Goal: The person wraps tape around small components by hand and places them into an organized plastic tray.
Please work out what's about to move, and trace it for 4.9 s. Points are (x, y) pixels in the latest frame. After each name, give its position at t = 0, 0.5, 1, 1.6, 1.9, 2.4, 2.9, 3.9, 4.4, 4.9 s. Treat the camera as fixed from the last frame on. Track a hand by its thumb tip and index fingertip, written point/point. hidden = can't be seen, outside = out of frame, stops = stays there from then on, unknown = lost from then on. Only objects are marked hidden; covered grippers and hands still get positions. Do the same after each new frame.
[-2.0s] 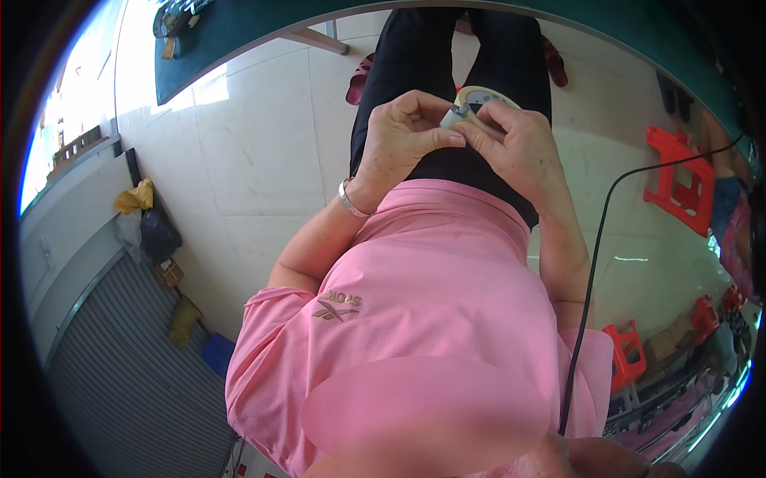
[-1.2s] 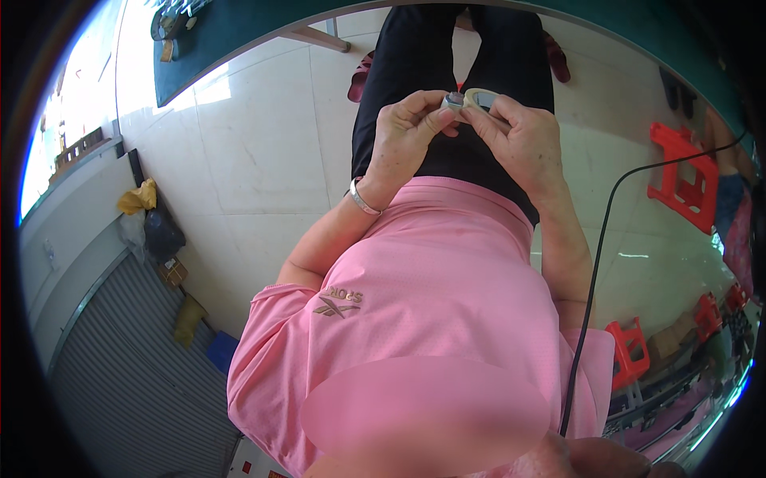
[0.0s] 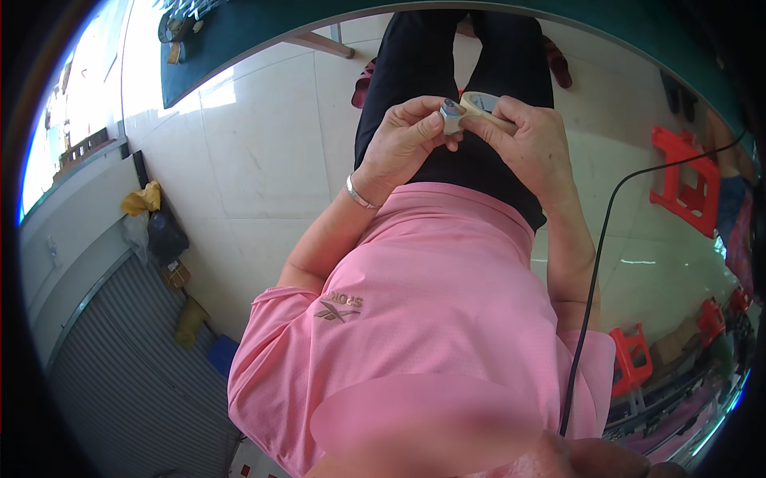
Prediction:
roll of cream masking tape: (491, 112) (504, 104) (501, 112) (490, 114) (487, 115) (483, 116) (488, 124) (484, 120) (484, 116) (484, 111)
left hand: (433, 115)/(452, 106) (449, 129)/(449, 99) (448, 120)/(449, 100) (405, 82)/(454, 103) (411, 81)/(457, 105) (438, 106)/(457, 105) (450, 116)/(464, 110) (456, 117)/(458, 106) (457, 130)/(461, 120) (454, 122)/(458, 110)
right hand: (467, 123)/(490, 122) (467, 127)/(495, 133) (471, 123)/(496, 129) (464, 118)/(495, 130) (467, 116)/(494, 130) (482, 120)/(492, 131) (477, 127)/(486, 132) (470, 129)/(492, 136) stops

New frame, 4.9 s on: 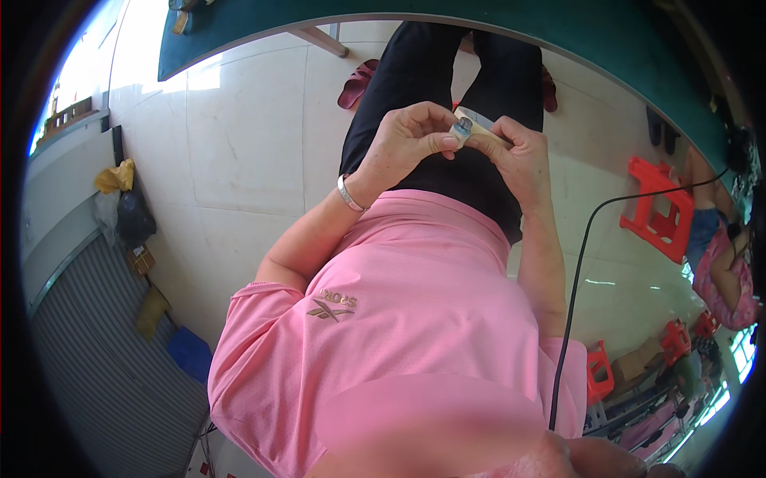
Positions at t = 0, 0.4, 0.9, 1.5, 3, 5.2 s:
small metal component: (461, 130) (454, 133) (447, 132) (450, 136) (446, 145) (461, 127)
left hand: (458, 137)/(462, 125) (459, 155)/(459, 129) (449, 147)/(450, 128) (449, 149)/(453, 133) (444, 157)/(452, 147) (465, 133)/(473, 119)
right hand: (466, 141)/(491, 147) (457, 146)/(484, 151) (466, 154)/(487, 157) (463, 145)/(493, 154) (456, 154)/(484, 159) (488, 118)/(485, 121)

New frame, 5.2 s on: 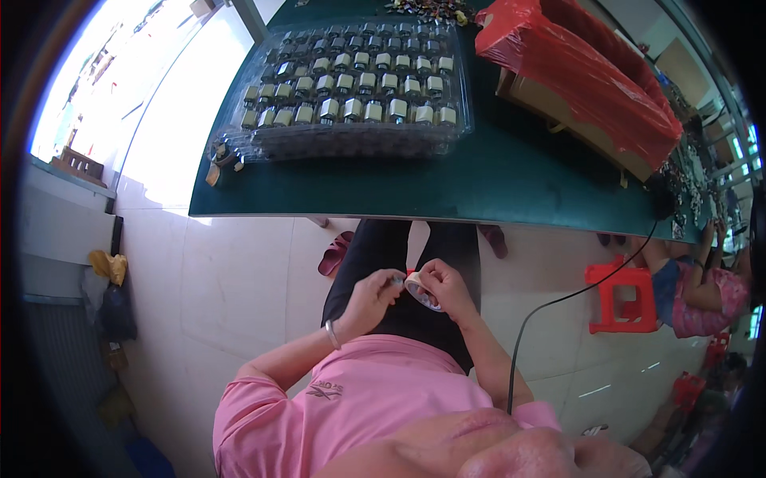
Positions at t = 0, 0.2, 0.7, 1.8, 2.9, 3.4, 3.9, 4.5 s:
roll of cream masking tape: (425, 292) (426, 288) (426, 283) (431, 255) stops
small metal component: (396, 283) (380, 257) (380, 265) (371, 253) hidden hidden (236, 54) (236, 54)
left hand: (401, 287)/(407, 276) (371, 250)/(393, 250) (385, 267)/(394, 263) (369, 252)/(379, 255) (296, 52)/(296, 48) (284, 52)/(301, 43) (286, 434)/(296, 446) (257, 418)/(293, 432)
right hand: (421, 274)/(421, 276) (430, 276)/(429, 273) (423, 282)/(432, 259) (452, 242)/(445, 219) stops

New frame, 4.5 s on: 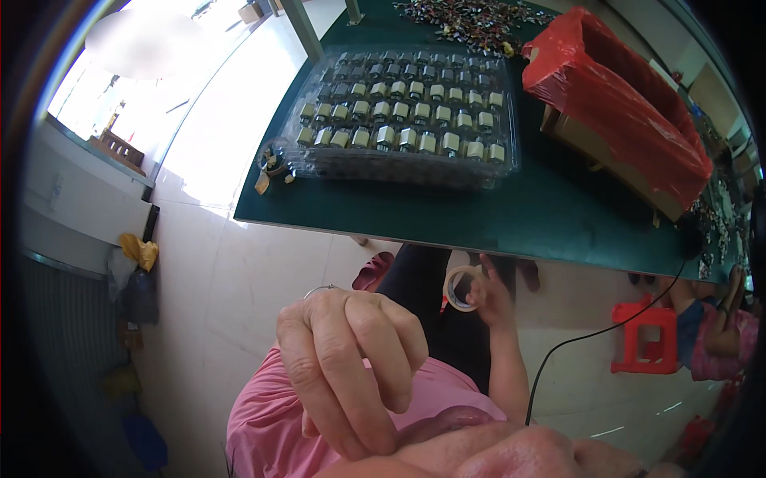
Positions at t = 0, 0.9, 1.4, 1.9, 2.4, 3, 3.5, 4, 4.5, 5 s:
roll of cream masking tape: (464, 288) (465, 288) (467, 281) (473, 307) (469, 295) (468, 293) (462, 293) (470, 304) (466, 315) (464, 316)
small metal component: (341, 91) hidden hidden (356, 167) (426, 289) (438, 300) (436, 301) (431, 291) (442, 296) (436, 298)
left hand: (309, 436)/(347, 450) (342, 91)/(341, 81) (320, 76)/(325, 65) (340, 185)/(364, 167) (442, 297)/(441, 289) (455, 303)/(451, 299) (452, 303)/(448, 300) (428, 287)/(439, 285) (439, 295)/(449, 289) (435, 298)/(443, 292)
right hand: (488, 279)/(484, 257) (486, 280)/(485, 258) (472, 285)/(473, 255) (477, 312)/(486, 278) (463, 309)/(471, 276) (463, 303)/(470, 284) (460, 302)/(462, 294) (466, 297)/(471, 302) (457, 306)/(468, 316) (457, 308)/(466, 317)

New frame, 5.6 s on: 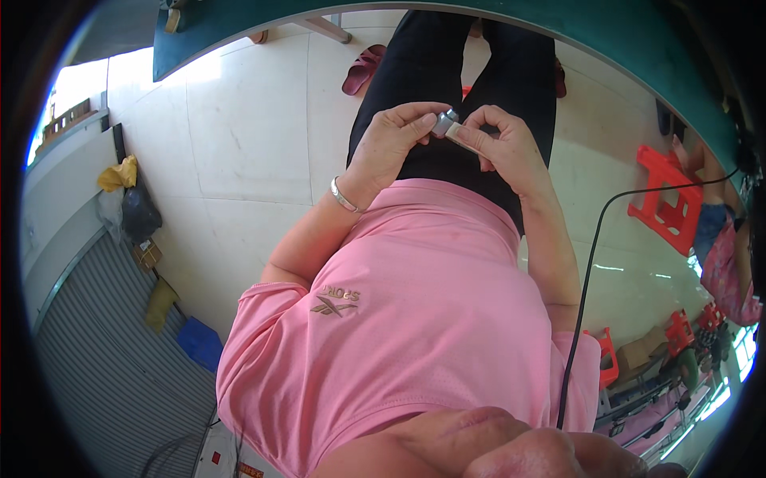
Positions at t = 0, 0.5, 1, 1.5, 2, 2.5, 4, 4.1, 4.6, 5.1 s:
roll of cream masking tape: (474, 140) (477, 138) (478, 137) (478, 136) (482, 136) hidden (482, 114) stops
small metal component: (444, 123) (451, 125) (452, 126) (453, 125) (451, 122) (454, 110) (447, 109) stops
left hand: (434, 115)/(448, 107) (439, 119)/(451, 110) (441, 120)/(452, 111) (445, 121)/(453, 112) (447, 115)/(454, 111) (453, 116)/(455, 101) (453, 126)/(454, 101) (453, 123)/(453, 99) (444, 120)/(450, 102) (450, 117)/(454, 97)

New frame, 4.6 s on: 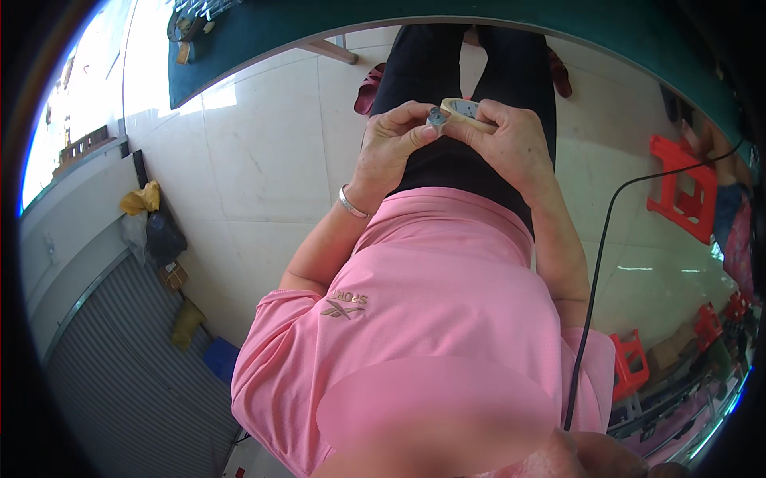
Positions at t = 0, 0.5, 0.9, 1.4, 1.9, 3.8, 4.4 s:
roll of cream masking tape: (469, 117) (470, 115) (473, 116) (476, 123) (476, 120) (476, 137) (478, 135)
small metal component: (437, 118) (437, 115) (436, 112) (441, 124) (440, 122) (450, 127) (446, 127)
left hand: (435, 130)/(441, 112) (440, 127)/(443, 107) (433, 119)/(439, 103) (430, 127)/(442, 113) (446, 135)/(445, 117) (455, 144)/(450, 116) (450, 145)/(449, 115)

